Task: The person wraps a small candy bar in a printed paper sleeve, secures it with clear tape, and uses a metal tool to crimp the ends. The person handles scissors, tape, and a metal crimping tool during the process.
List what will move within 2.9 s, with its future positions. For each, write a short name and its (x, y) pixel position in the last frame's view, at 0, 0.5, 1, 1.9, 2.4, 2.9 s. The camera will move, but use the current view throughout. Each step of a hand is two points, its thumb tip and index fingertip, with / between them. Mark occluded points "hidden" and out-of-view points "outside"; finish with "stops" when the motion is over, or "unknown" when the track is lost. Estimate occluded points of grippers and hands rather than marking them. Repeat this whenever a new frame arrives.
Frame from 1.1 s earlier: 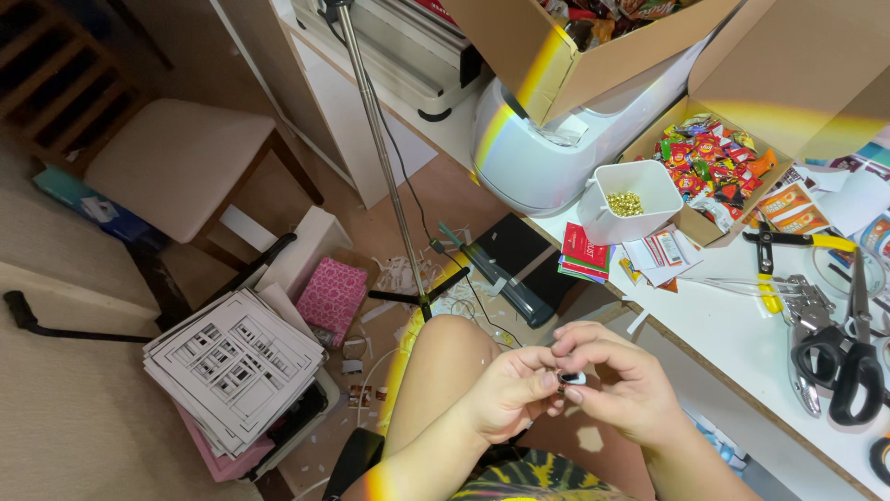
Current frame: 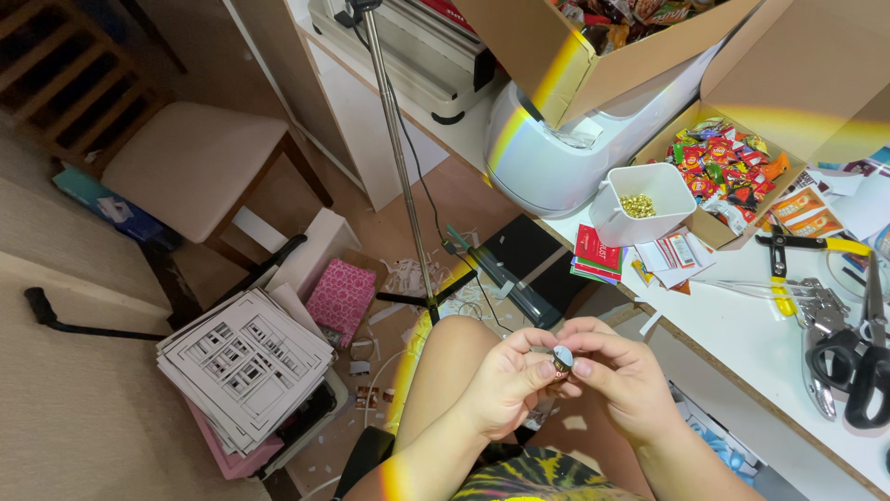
left hand: (553, 368)/(556, 346) (550, 368)/(551, 350) (557, 364)/(553, 356) (550, 362)/(558, 355) (548, 358)/(570, 378) (546, 359)/(566, 380)

